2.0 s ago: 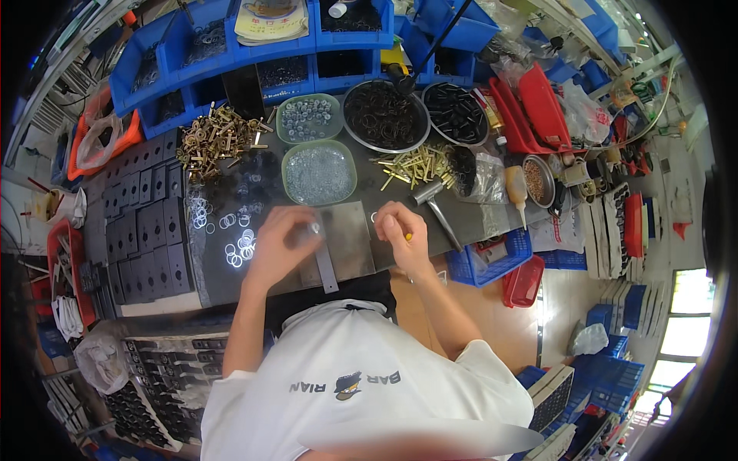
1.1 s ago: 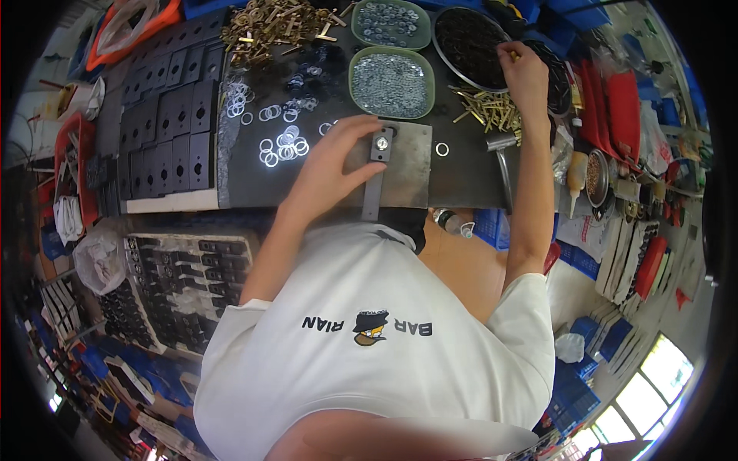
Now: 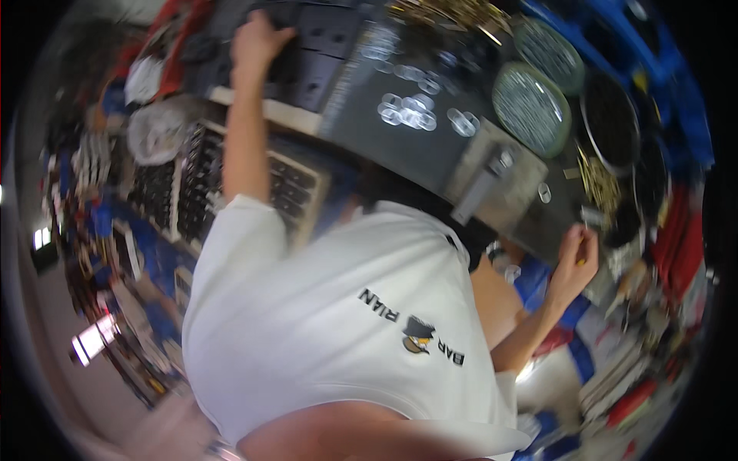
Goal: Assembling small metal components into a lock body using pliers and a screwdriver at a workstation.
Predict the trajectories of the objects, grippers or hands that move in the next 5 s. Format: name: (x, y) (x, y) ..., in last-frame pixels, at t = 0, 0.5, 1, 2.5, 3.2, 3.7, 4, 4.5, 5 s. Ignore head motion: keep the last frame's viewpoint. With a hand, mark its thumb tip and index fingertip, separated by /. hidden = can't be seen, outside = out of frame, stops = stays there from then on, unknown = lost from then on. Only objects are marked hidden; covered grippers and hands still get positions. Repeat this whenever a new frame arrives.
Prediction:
yellow-handled pliers: (580, 258) (566, 238) (528, 242) (546, 169) (588, 195) (608, 209) (575, 243) (555, 221) (555, 218)
black rectangular lock plate: (277, 52) (284, 41) (516, 180) (513, 152) (508, 158) stops
left hand: (289, 32)/(259, 20) (262, 55)/(285, 39) (496, 211)/(520, 132) (510, 182)/(511, 120) (502, 188)/(509, 124) (421, 45)/(428, 32) (403, 33)/(402, 20) (422, 59)/(420, 49) (428, 52)/(423, 39)
right hand: (572, 231)/(571, 229) (602, 248)/(585, 222) (544, 350)/(511, 307) (526, 144)/(524, 149) (597, 182)/(607, 188) (603, 199)/(607, 203) (567, 233)/(571, 230) (549, 206)/(552, 204) (550, 205)/(553, 205)

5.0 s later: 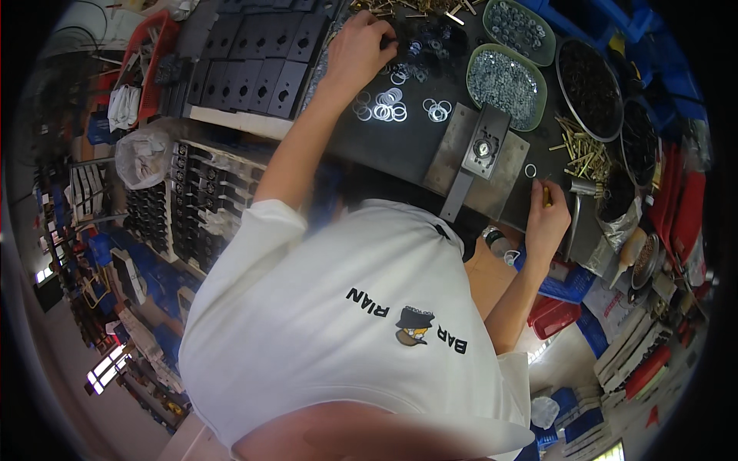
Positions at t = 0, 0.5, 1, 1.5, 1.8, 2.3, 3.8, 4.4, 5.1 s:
yellow-handled pliers: (547, 196) (566, 168) (507, 112) (521, 115) (507, 105) (456, 93) (528, 152) (543, 164) (544, 190)
small brass pin: hidden hidden (486, 86) (484, 93) (468, 83) (418, 63) (508, 114) (529, 124) hidden
left hand: (395, 45)/(388, 33) (378, 37)/(376, 26) (477, 97)/(475, 81) (481, 94)/(482, 80) (461, 84)/(464, 82) (410, 67)/(422, 76) (495, 103)/(499, 98) (511, 96)/(512, 91) outside
right hand: (540, 183)/(543, 182) (549, 153)/(552, 152) (482, 83)/(490, 84) (492, 78)/(492, 91) (471, 73)/(479, 84) (420, 69)/(431, 70) (501, 134)/(509, 98) (524, 142)/(530, 119) (525, 150)/(521, 141)

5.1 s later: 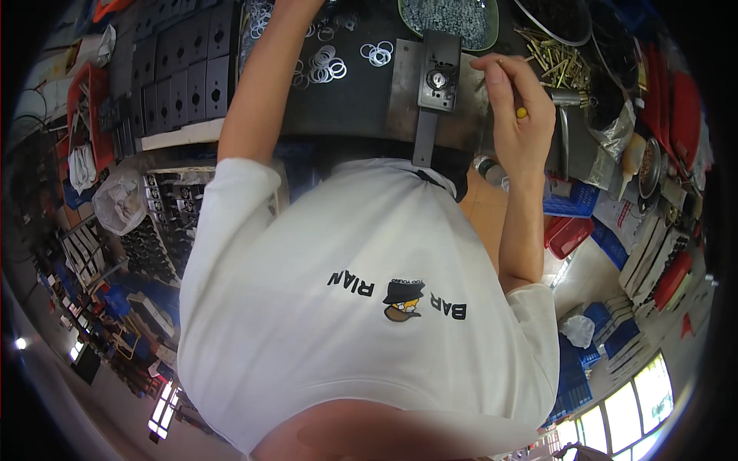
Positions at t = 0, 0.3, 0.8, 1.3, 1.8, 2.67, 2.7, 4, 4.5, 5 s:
dark gray lever handle: (426, 131) (426, 131) (426, 131) (426, 131) (426, 131) (425, 145) (424, 146) (439, 163) (444, 159) (433, 150)
yellow-handled pliers: (520, 109) (491, 98) (477, 104) (479, 107) (482, 105) (495, 24) (511, 31) (595, 110) (607, 121) (572, 139)
brass spindle with round base: hidden (383, 3) (397, 64) (458, 72) (440, 79) (444, 80) (444, 81) (447, 81) (455, 64) (445, 83)
left hand: outside (390, 10)/outside (403, 76)/(402, 50) (445, 81)/(452, 59) (429, 90)/(431, 40) (448, 92)/(435, 34) (448, 92)/(435, 33) (448, 120)/(422, 31) (463, 112)/(419, 39) (448, 109)/(432, 30)
right hand: (485, 69)/(479, 61) (460, 72)/(457, 63) (444, 80)/(451, 78) (449, 86)/(448, 68) (455, 86)/(458, 72) outside/(515, 31) outside/(531, 36) (589, 102)/(593, 94) (595, 104)/(599, 100) (593, 103)/(563, 101)

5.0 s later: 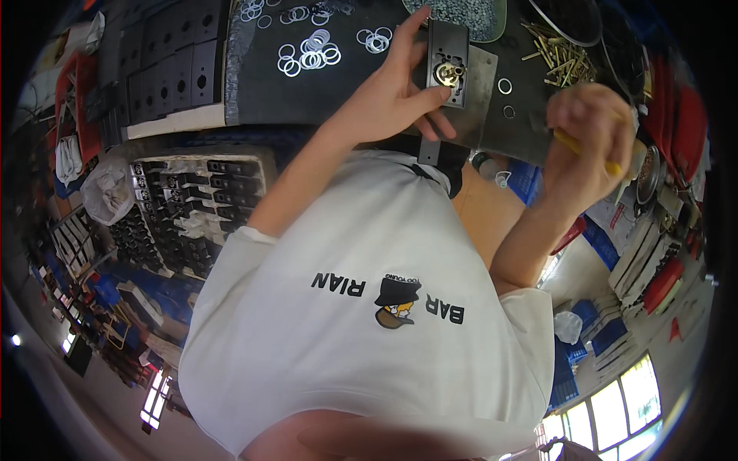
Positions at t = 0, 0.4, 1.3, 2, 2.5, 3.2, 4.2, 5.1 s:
dark gray lever handle: (430, 144) (430, 144) (448, 158) (441, 157) (435, 137) stops
yellow-handled pliers: (580, 144) (557, 139) (528, 133) (526, 120) (551, 135) (558, 138) (545, 112) (485, 61)
brass spindle with round base: (447, 75) (456, 76) (460, 59) (452, 72) (449, 78) stops
silver washer ring: hidden hidden hidden hidden hidden (356, 37) (441, 77) hidden
left hand: (449, 102)/(436, 18) (447, 93)/(440, 15) (469, 111)/(420, 24) (457, 115)/(428, 23) (355, 42)/(353, 27) (365, 40)/(365, 31) (454, 92)/(455, 68) (446, 89)/(428, 22)
right hand: (605, 109)/(572, 103) (582, 95)/(526, 113) (515, 122)/(522, 115) (513, 108)/(519, 104) (597, 138)/(572, 103) (598, 154)/(588, 119) (571, 111)/(543, 100) (516, 49)/(471, 61)

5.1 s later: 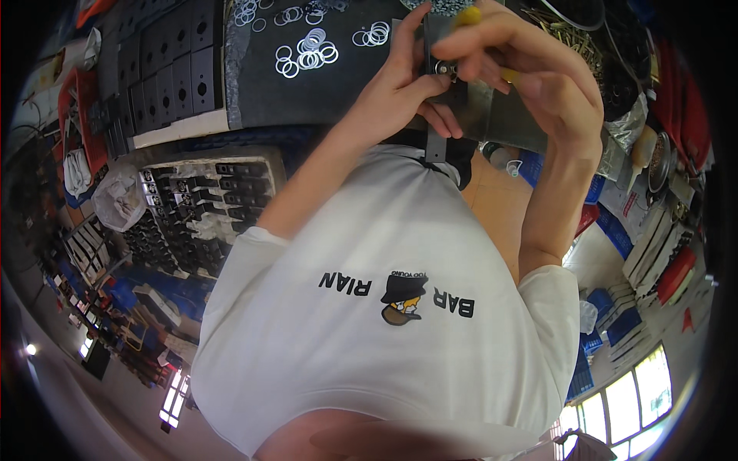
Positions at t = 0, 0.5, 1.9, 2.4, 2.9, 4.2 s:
dark gray lever handle: (437, 138) (437, 138) (419, 145) (464, 76) (458, 98) hidden
yellow-handled pliers: (482, 52) (483, 42) (565, 101) (501, 144) (487, 168) (581, 109)
black rectangular lock plate: (442, 55) (442, 55) (452, 52) (403, 27) (405, 44) (213, 84)
brass spindle with round base: (445, 69) (445, 69) (441, 62) (372, 51) (369, 68) (202, 107)
left hand: (447, 81)/(424, 13) (451, 84)/(434, 15) (451, 86)/(429, 34) (402, 22)/(451, 54) (449, 109)/outside (263, 90)/(243, 71)
right hand: (514, 37)/(468, 53) outside (574, 84)/(541, 56) (462, 123)/(465, 107) (450, 143)/(438, 147) (542, 78)/(540, 68)

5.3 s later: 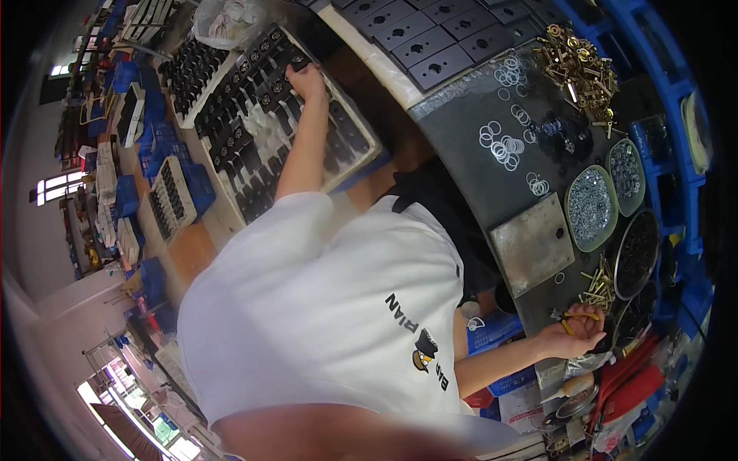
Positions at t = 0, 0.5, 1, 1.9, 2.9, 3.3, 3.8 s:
yellow-handled pliers: (573, 319) (576, 316) (583, 305) (589, 299) (557, 281) (543, 274) (625, 244)
dark gray lever handle: hidden (329, 110) (313, 97) (541, 263) (541, 248) (540, 247) (544, 262)
left hand: (306, 67)/(282, 71) (336, 119)/(324, 108) (316, 80)/(309, 88) (523, 257)/(544, 241) (574, 129)/(578, 121) (571, 175)/(577, 169) (529, 251)/(557, 238)
right hand: (605, 335)/(598, 304) (606, 331)/(599, 301) (608, 302)/(601, 287) (588, 273)/(598, 267) (529, 253)/(544, 247) (529, 253)/(544, 241) (619, 230)/(627, 220)

